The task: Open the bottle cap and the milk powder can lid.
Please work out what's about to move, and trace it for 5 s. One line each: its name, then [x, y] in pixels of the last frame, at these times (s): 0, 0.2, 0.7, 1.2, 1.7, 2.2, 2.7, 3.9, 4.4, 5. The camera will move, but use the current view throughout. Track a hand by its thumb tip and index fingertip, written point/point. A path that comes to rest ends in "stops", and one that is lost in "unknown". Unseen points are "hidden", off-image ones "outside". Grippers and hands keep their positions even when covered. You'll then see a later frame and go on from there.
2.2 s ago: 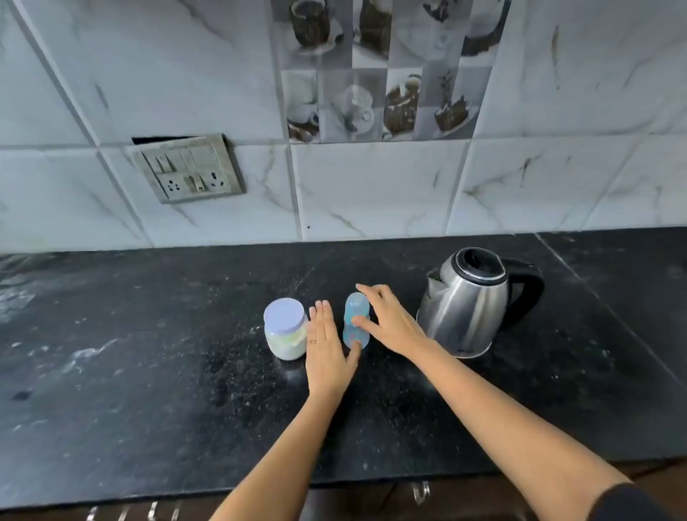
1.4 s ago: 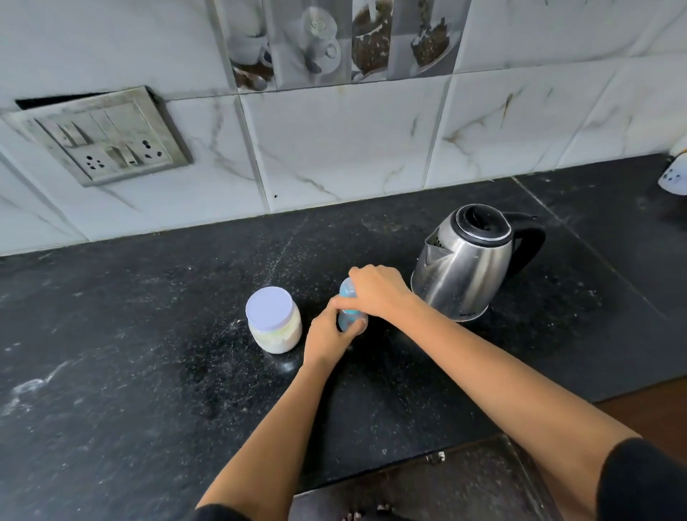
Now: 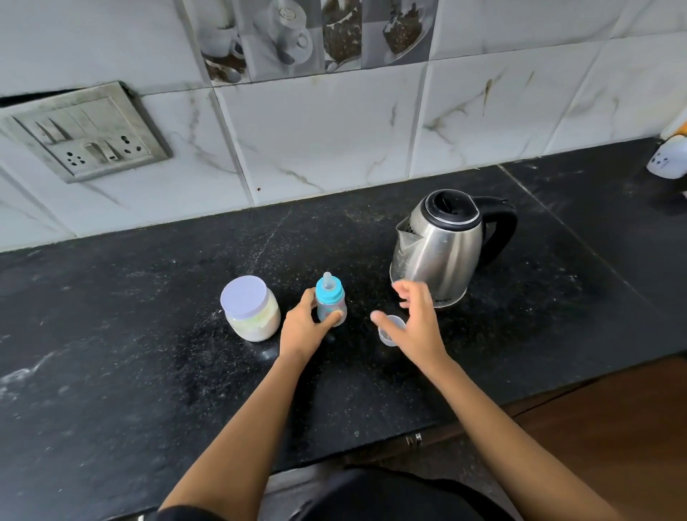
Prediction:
blue bottle ring with nipple: [330, 289] [330, 289] [327, 288] [324, 290] [326, 290] [327, 289] [340, 257] [388, 326] stops
left hand: [340, 314]/[322, 290] [341, 312]/[323, 291] [336, 313]/[324, 292] [336, 316]/[319, 291] [336, 316]/[320, 291] [336, 316]/[321, 291] [337, 318]/[324, 293] [293, 300]/[248, 271] [264, 334]/[233, 290] [260, 328]/[241, 287]
right hand: [372, 316]/[393, 287] [330, 301]/[339, 266] [317, 309]/[318, 284] [333, 308]/[312, 261] [343, 301]/[329, 268] [335, 304]/[326, 270] [332, 284]/[338, 249] [335, 303]/[331, 276] [222, 313]/[235, 270] [227, 310]/[245, 277]

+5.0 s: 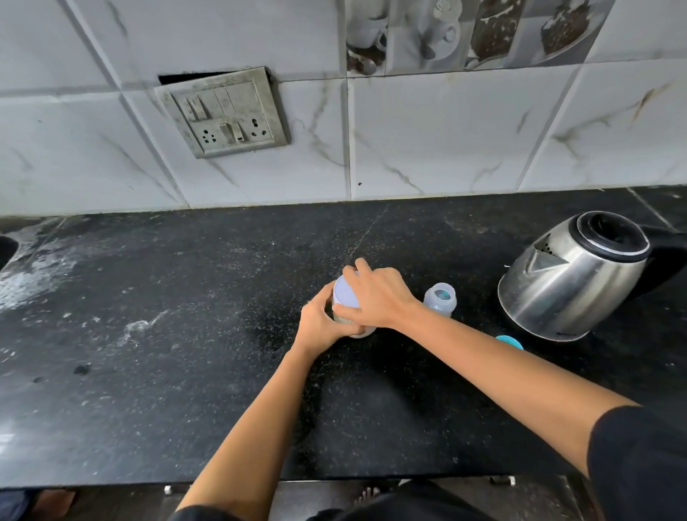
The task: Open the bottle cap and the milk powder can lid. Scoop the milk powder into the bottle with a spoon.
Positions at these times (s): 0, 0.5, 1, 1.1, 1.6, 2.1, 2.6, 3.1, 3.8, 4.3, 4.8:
lavender jar lid: [350, 290] [351, 288] [348, 284] [352, 256] [386, 283] stops
left hand: [365, 327]/[349, 283] [365, 329]/[349, 284] [356, 324]/[338, 287] [351, 323]/[334, 281] [353, 323]/[334, 280] [353, 310]/[332, 272] [362, 318]/[339, 277] [377, 327]/[354, 280] [361, 319]/[337, 280] [357, 316]/[332, 279] [354, 312]/[329, 279]
right hand: [336, 304]/[353, 273] [336, 308]/[345, 271] [367, 296]/[331, 282] [357, 279]/[337, 249] [395, 304]/[388, 270] [341, 287]/[350, 282] [355, 274]/[357, 269] [355, 297]/[354, 308] [374, 286]/[375, 286] stops

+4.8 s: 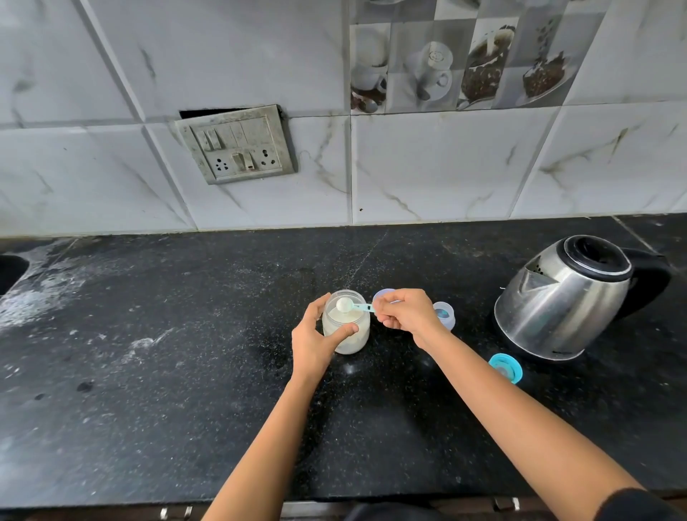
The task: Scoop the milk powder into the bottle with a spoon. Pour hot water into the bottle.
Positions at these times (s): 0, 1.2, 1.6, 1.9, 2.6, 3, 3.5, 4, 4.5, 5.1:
small light blue scoop: [355, 306] [450, 293] [455, 312] [456, 312] [455, 317] [454, 320] [456, 317] [458, 290] [373, 291] [354, 308]
left hand: [356, 329]/[333, 296] [433, 334]/[401, 287] [447, 345]/[422, 304] [450, 338]/[437, 307] [451, 341]/[443, 311] [456, 342]/[446, 311] [460, 339]/[446, 311] [455, 338]/[426, 297] [364, 318]/[321, 279] [361, 324]/[326, 288]
right hand: [376, 307]/[374, 306] [476, 295]/[473, 296] [483, 313]/[480, 312] [481, 309]/[480, 311] [473, 306]/[465, 302] [475, 333]/[467, 321] [478, 314]/[468, 308] [490, 285]/[483, 281] [398, 276]/[393, 272] [368, 287]/[363, 283]

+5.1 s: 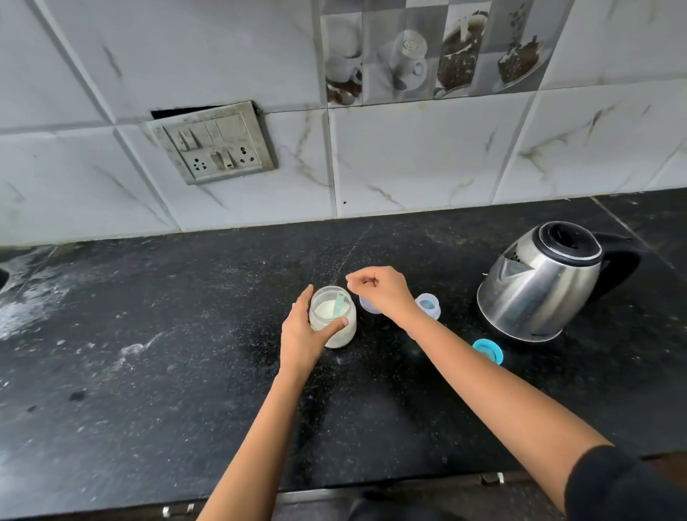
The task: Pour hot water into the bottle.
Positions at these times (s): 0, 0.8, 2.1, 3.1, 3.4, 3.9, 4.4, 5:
steel electric kettle: [543, 280] [543, 280] [520, 282] [503, 282] [504, 283] [504, 279] [510, 277] [515, 274]
left hand: [346, 319]/[310, 285] [447, 322]/[405, 284] [437, 320]/[421, 295] [435, 325]/[417, 298] stops
right hand: [351, 283]/[347, 278] [613, 230]/[615, 219] [578, 228]/[587, 257] [510, 234]/[540, 240] [504, 235]/[538, 239] [503, 228]/[534, 234] [507, 226]/[544, 229] [511, 223]/[547, 226]

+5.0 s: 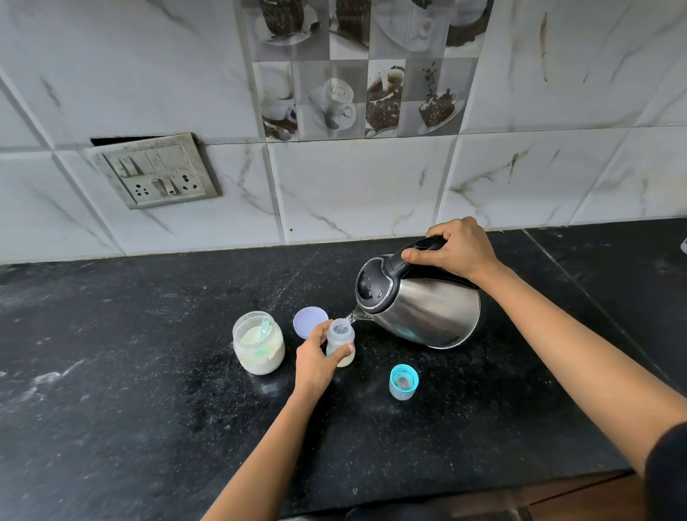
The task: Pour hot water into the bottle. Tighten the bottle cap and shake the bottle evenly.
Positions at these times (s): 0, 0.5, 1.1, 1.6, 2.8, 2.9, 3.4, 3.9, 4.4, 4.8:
blue bottle ring with nipple: [404, 378] [404, 378] [404, 378] [404, 378] [404, 378] [404, 378] [404, 378] [407, 384] [416, 330] [353, 315]
steel electric kettle: [419, 301] [420, 300] [419, 300] [415, 305] [450, 307] stops
left hand: [351, 350]/[340, 325] [352, 351]/[340, 326] [352, 351]/[338, 326] [354, 349]/[338, 326] [359, 348]/[338, 327] [360, 347]/[338, 326] [371, 387]/[348, 362] [404, 403]/[397, 372] [387, 403]/[372, 370] [350, 361]/[329, 328]
right hand: [404, 253]/[444, 256] [404, 250]/[445, 254] [404, 252]/[447, 254] [416, 255]/[447, 268] [507, 257]/[506, 281] [510, 262]/[508, 270] [409, 400]/[387, 359] [413, 404]/[393, 373] [408, 350]/[415, 319] [351, 333]/[348, 304]

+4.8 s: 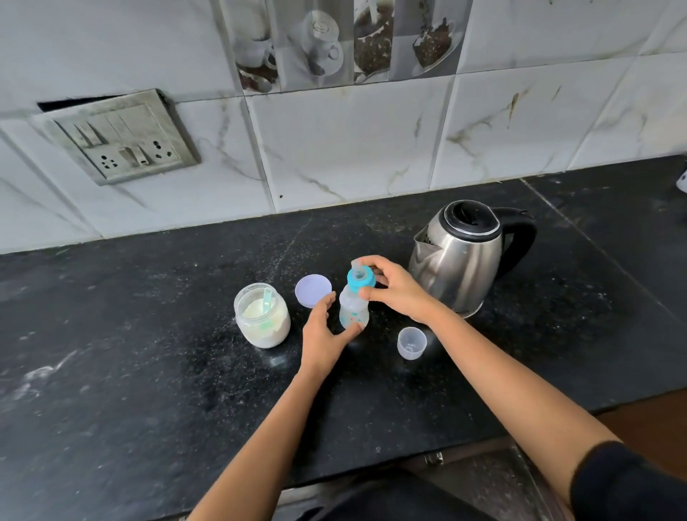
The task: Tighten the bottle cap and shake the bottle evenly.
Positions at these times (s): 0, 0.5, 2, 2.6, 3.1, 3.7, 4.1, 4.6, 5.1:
blue bottle ring with nipple: [361, 278] [354, 292] stops
left hand: [361, 325]/[335, 295] [362, 317]/[348, 292] stops
right hand: [361, 297]/[354, 267] [356, 308]/[346, 280] [353, 309]/[347, 283] [348, 312]/[345, 280] [351, 312]/[345, 275] [362, 307]/[342, 285] [352, 307]/[347, 280] [355, 308]/[346, 285] [352, 311]/[342, 279]

